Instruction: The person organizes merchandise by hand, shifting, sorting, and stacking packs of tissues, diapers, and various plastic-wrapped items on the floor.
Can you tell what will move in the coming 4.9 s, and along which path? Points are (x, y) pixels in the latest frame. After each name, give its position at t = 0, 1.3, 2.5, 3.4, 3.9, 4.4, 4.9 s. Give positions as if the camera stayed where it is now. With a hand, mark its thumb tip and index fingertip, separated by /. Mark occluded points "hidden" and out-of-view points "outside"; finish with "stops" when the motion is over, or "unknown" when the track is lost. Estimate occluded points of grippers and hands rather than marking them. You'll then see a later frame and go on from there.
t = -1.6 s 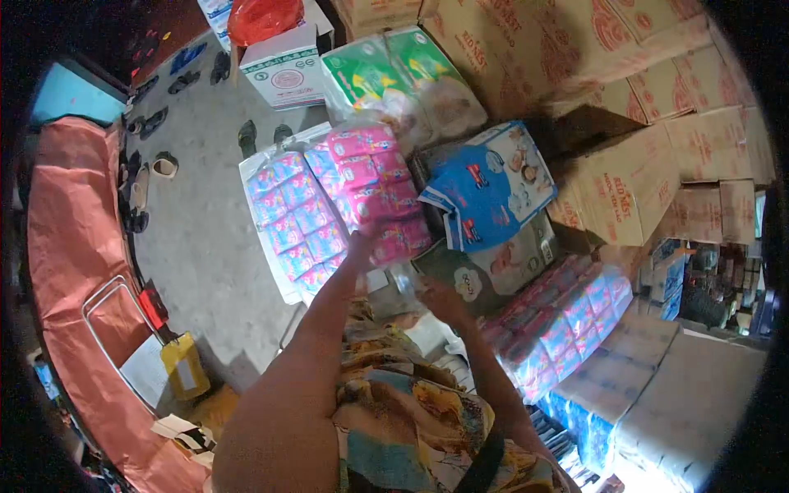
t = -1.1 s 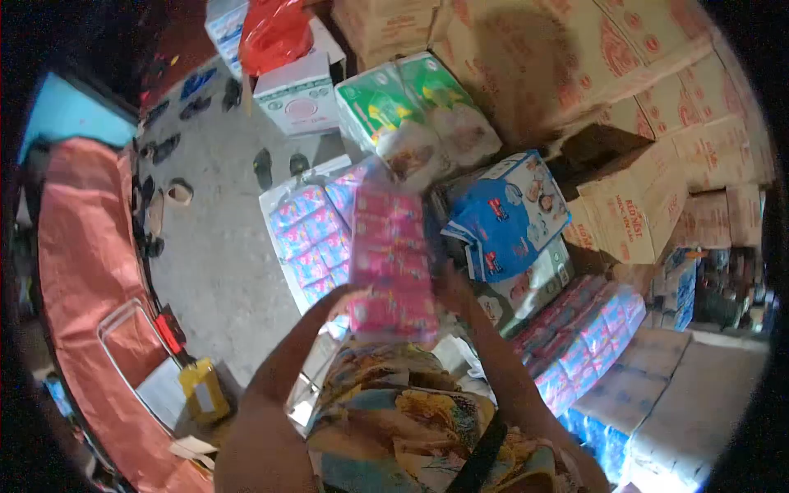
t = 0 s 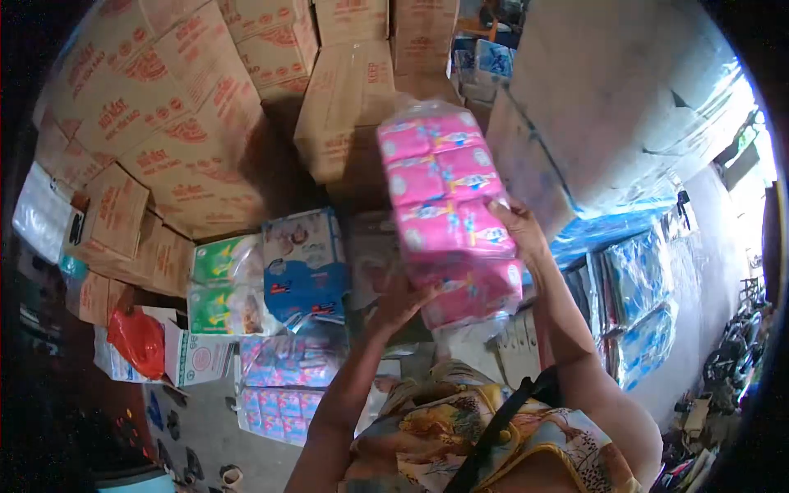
blue and pink multipack of sanitary pads: (281, 413) (281, 413) (281, 413) (291, 414) (293, 412) (295, 348) (447, 206)
left hand: (436, 290)/(434, 268) (455, 256)/(434, 249) (337, 377)/(329, 379) (319, 430)/(325, 426) (314, 442)/(322, 434) (265, 381)/(274, 365) (394, 219)/(391, 207)
right hand: (490, 207)/(484, 204) (469, 214)/(473, 190) (374, 261)/(363, 249) (325, 397)/(324, 393) (301, 409)/(295, 403) (332, 353)/(325, 332) (518, 243)/(515, 225)

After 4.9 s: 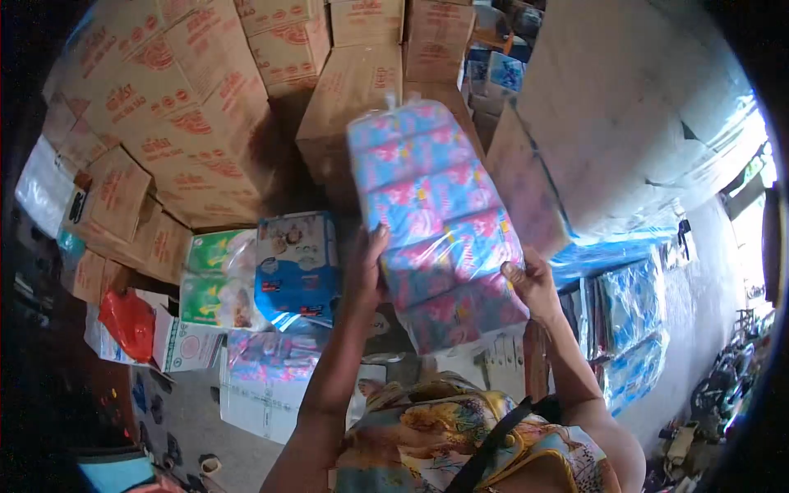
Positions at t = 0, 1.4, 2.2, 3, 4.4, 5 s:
loose clear bag of blue and pink packets: (274, 355) (274, 355) (274, 355) (287, 375) (273, 382) (458, 219)
left hand: (382, 231)/(382, 218) (368, 283)/(365, 278) (315, 366)/(321, 368) (291, 402)/(297, 401) (228, 397)/(242, 375) (417, 217)/(428, 198)
right hand: (506, 266)/(505, 246) outside (372, 303)/(432, 403) (306, 374)/(317, 365) (278, 391)/(278, 361) (525, 286)/(527, 260)

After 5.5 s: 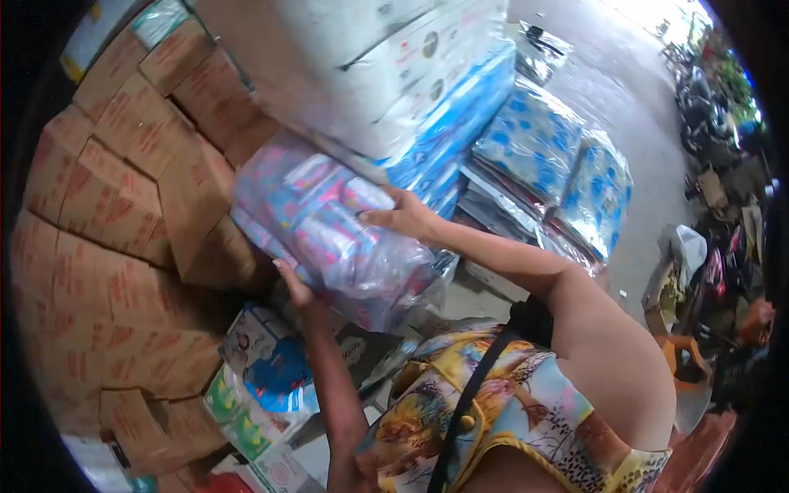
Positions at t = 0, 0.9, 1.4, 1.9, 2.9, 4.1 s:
loose clear bag of blue and pink packets: (333, 234) (329, 226) (317, 231) stops
stack of blue-dotted raincoat packets: (528, 138) (528, 138) (528, 138) (529, 139) (528, 147) (562, 179)
left hand: (275, 264)/(300, 240) (324, 335)/(328, 328) (361, 337)/(369, 330) (446, 292)/(454, 290) (497, 189)/(504, 197) (416, 357)/(426, 357)
right hand: (365, 218)/(367, 192) (411, 238)/(411, 243) (513, 254)/(509, 262) (581, 163)/(575, 169) (559, 142)/(551, 144) (637, 230)/(636, 216)

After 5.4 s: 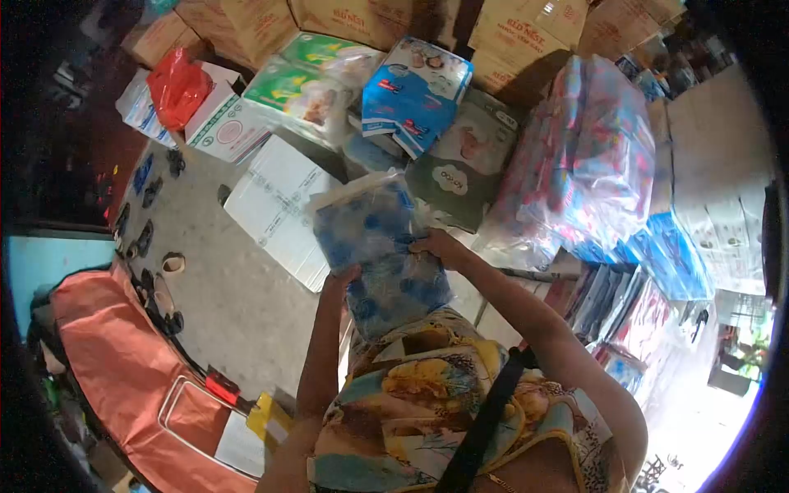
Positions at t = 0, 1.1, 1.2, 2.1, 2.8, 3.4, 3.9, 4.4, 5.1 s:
stack of blue-dotted raincoat packets: (380, 253) (294, 192) (292, 187) (305, 174) stops
stack of blue-dotted raincoat packets with picture label: (609, 391) (609, 391) (609, 391) (609, 391) (609, 391) (602, 386) (602, 384) (610, 386) (656, 374)
left hand: (357, 264)/(359, 262) (282, 206)/(283, 204) (279, 202)/(282, 199) (304, 253)/(285, 255) (367, 247)/(360, 248) (566, 336)/(563, 333) (609, 372)/(617, 358) (612, 375)/(615, 354) (647, 331)/(642, 337)
right hand: (414, 246)/(413, 240) (308, 175)/(319, 168) (304, 167)/(312, 161) (356, 193)/(361, 180) (497, 255)/(505, 252) (607, 414)/(602, 423) (607, 413)/(598, 409) (618, 412)/(614, 403) (644, 419)/(648, 402)

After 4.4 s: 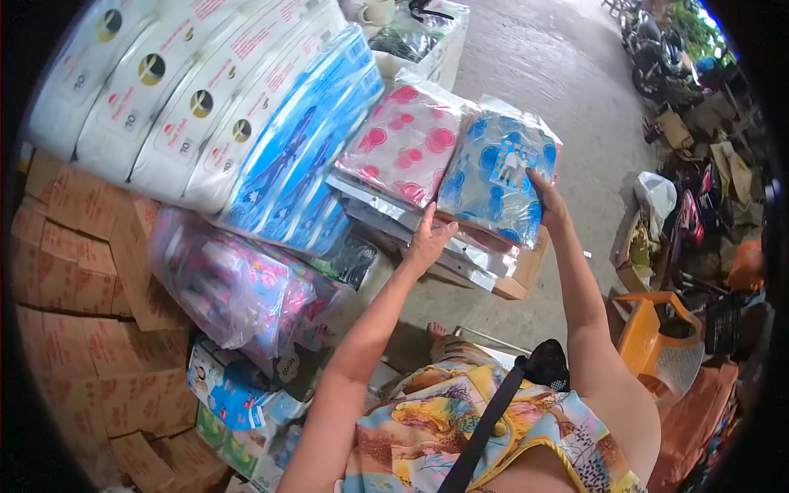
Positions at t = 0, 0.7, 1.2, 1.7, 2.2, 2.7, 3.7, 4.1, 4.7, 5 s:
stack of blue-dotted raincoat packets with picture label: (499, 173) (418, 192) (237, 435) (317, 490) (354, 492) (330, 482) (333, 476) stops
left hand: (456, 226)/(436, 207) (332, 282)/(366, 243) (301, 465)/(289, 446) outside outside (346, 490)/(347, 487) (335, 448)/(328, 454) (362, 346)/(360, 343) (378, 196)/(377, 204) (387, 190)/(390, 199)
right hand: (531, 171)/(521, 171) (521, 190)/(496, 168) (271, 417)/(257, 407) (310, 476)/(301, 461) (331, 459)/(324, 446) (337, 441)/(337, 432) (321, 395)/(318, 386) (389, 255)/(390, 242) (441, 164)/(436, 173) (437, 147)/(437, 160)

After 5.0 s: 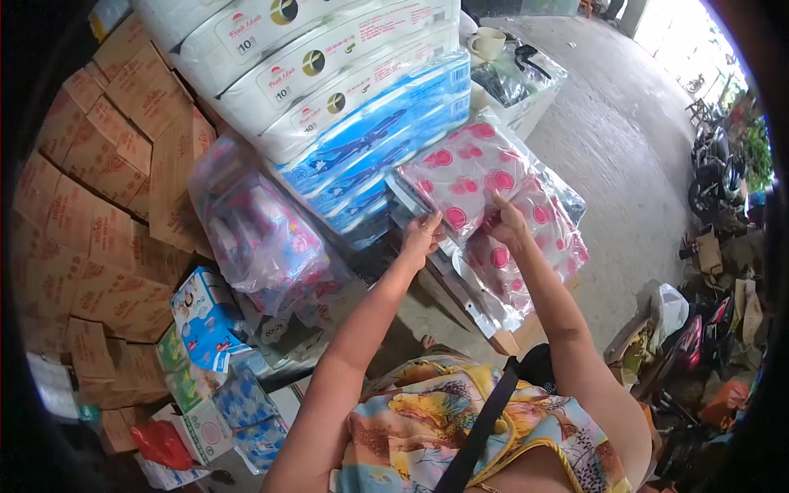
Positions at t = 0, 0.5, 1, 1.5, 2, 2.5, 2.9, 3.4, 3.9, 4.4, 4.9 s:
stack of pink-dotted raincoat packets: (462, 175) (468, 169) (477, 172) (362, 229) (202, 381) (258, 409) (236, 402) stops
left hand: (440, 211)/(439, 220) (412, 205)/(425, 216) (373, 213)/(419, 203) (330, 336)/(304, 302) (213, 426)/(212, 414) (264, 435)/(263, 427) (230, 426)/(240, 420) (234, 421)/(234, 428) (286, 390)/(284, 391) (363, 325)/(364, 322) (461, 284)/(454, 265)
right hand: (496, 192)/(492, 203) (486, 172)/(477, 173) (526, 197)/(515, 188) (413, 280)/(410, 243) (210, 390)/(195, 365) (243, 405)/(245, 398) (223, 392)/(222, 385) (263, 382)/(261, 376) (279, 370)/(279, 359) (474, 271)/(489, 261) (556, 266)/(549, 277)

